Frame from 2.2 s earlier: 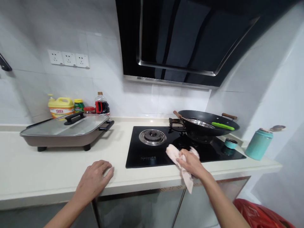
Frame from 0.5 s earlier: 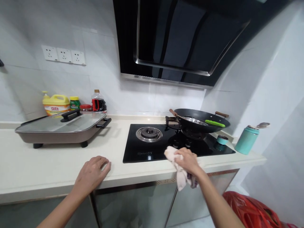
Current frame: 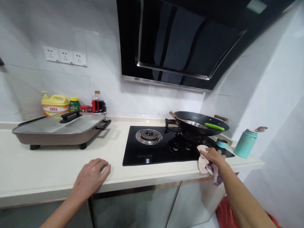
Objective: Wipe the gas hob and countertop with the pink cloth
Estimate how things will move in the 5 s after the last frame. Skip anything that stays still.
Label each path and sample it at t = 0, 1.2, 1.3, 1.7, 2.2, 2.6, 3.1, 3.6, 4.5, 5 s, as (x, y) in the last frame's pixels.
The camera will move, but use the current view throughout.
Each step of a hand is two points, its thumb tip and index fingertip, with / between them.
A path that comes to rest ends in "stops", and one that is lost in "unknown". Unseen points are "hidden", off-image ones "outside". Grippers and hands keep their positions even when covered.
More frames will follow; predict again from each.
pink cloth: (207, 164) (184, 160) (184, 161) (179, 167) (157, 149) (159, 148) (124, 171) (173, 166) (122, 184) (180, 173)
left hand: (109, 166)/(108, 169) (108, 166)/(108, 169) (108, 166)/(107, 169) (108, 166)/(108, 169) (107, 167)/(107, 170) (107, 167)/(107, 170) (106, 165)/(107, 165) (107, 166)/(107, 169) (104, 161)/(104, 162) (107, 162)/(106, 166)
right hand: (202, 150)/(205, 149) (178, 139)/(177, 142) (176, 140)/(177, 144) (177, 162)/(178, 152) (158, 136)/(158, 130) (153, 141)/(160, 139) (118, 168)/(116, 160) (171, 160)/(170, 154) (112, 184)/(112, 176) (180, 164)/(179, 160)

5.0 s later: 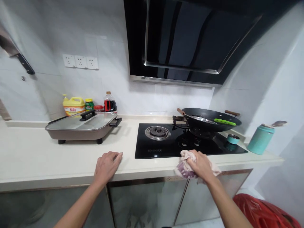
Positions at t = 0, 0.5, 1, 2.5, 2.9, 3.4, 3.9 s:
pink cloth: (189, 166) (219, 160) (184, 160) (148, 159) (139, 168) (209, 166) (162, 168)
left hand: (122, 154)/(120, 157) (122, 155)/(120, 159) (123, 155)/(121, 158) (120, 154)/(120, 156) (114, 151)/(117, 155) (120, 153)/(120, 156) (123, 157)/(125, 155)
right hand: (189, 158)/(188, 155) (216, 148)/(217, 143) (182, 154)/(181, 150) (134, 157)/(137, 149) (130, 175)/(132, 168) (207, 156)/(210, 156) (156, 168)/(161, 161)

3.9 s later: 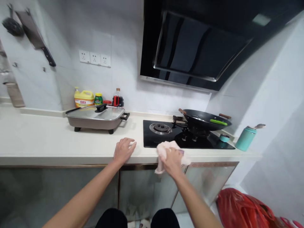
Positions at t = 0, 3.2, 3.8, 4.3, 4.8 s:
pink cloth: (166, 155) (108, 145) (113, 151) (136, 138) (142, 128)
left hand: (135, 144)/(135, 143) (97, 150)/(102, 141) (113, 148)/(112, 142) (136, 139)/(135, 133) (143, 124)/(144, 123)

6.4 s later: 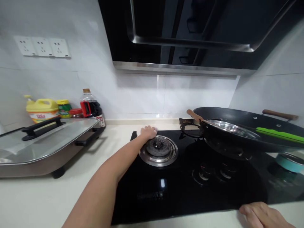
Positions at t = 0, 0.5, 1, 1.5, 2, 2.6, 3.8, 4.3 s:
pink cloth: (152, 130) (174, 136) (178, 154) (152, 193) (140, 178) (175, 170) (204, 157) (228, 161)
left hand: (156, 132)/(154, 129) (192, 141)/(190, 137) (197, 159)/(196, 159) (169, 209)/(172, 198) (138, 185)/(139, 169) (188, 176)/(187, 170) (215, 165)/(209, 158) (231, 162)/(220, 150)

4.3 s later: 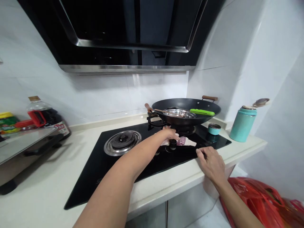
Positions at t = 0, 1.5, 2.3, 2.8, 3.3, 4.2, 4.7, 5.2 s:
pink cloth: (179, 141) (188, 145) (153, 175) outside outside outside outside outside
left hand: (179, 141)/(175, 133) (205, 147)/(204, 144) (161, 188)/(162, 178) outside/(51, 224) outside outside/(102, 222) outside outside
right hand: (198, 150)/(198, 153) (204, 151)/(202, 142) (154, 190)/(157, 172) outside (136, 207)/(142, 187) (146, 216)/(147, 189) (146, 218)/(143, 191) unknown

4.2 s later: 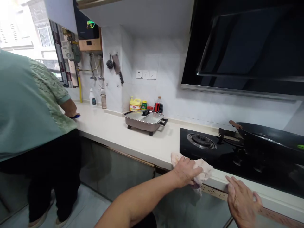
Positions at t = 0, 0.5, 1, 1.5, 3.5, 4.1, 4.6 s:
pink cloth: (196, 171) (134, 150) (128, 149) (165, 158) (143, 153) (111, 170) (122, 177)
left hand: (197, 183)/(200, 169) (132, 161)/(140, 144) (129, 159)/(134, 143) (163, 154)/(164, 147) (137, 153)/(142, 148) (120, 146)/(121, 147) (120, 164)/(126, 152)

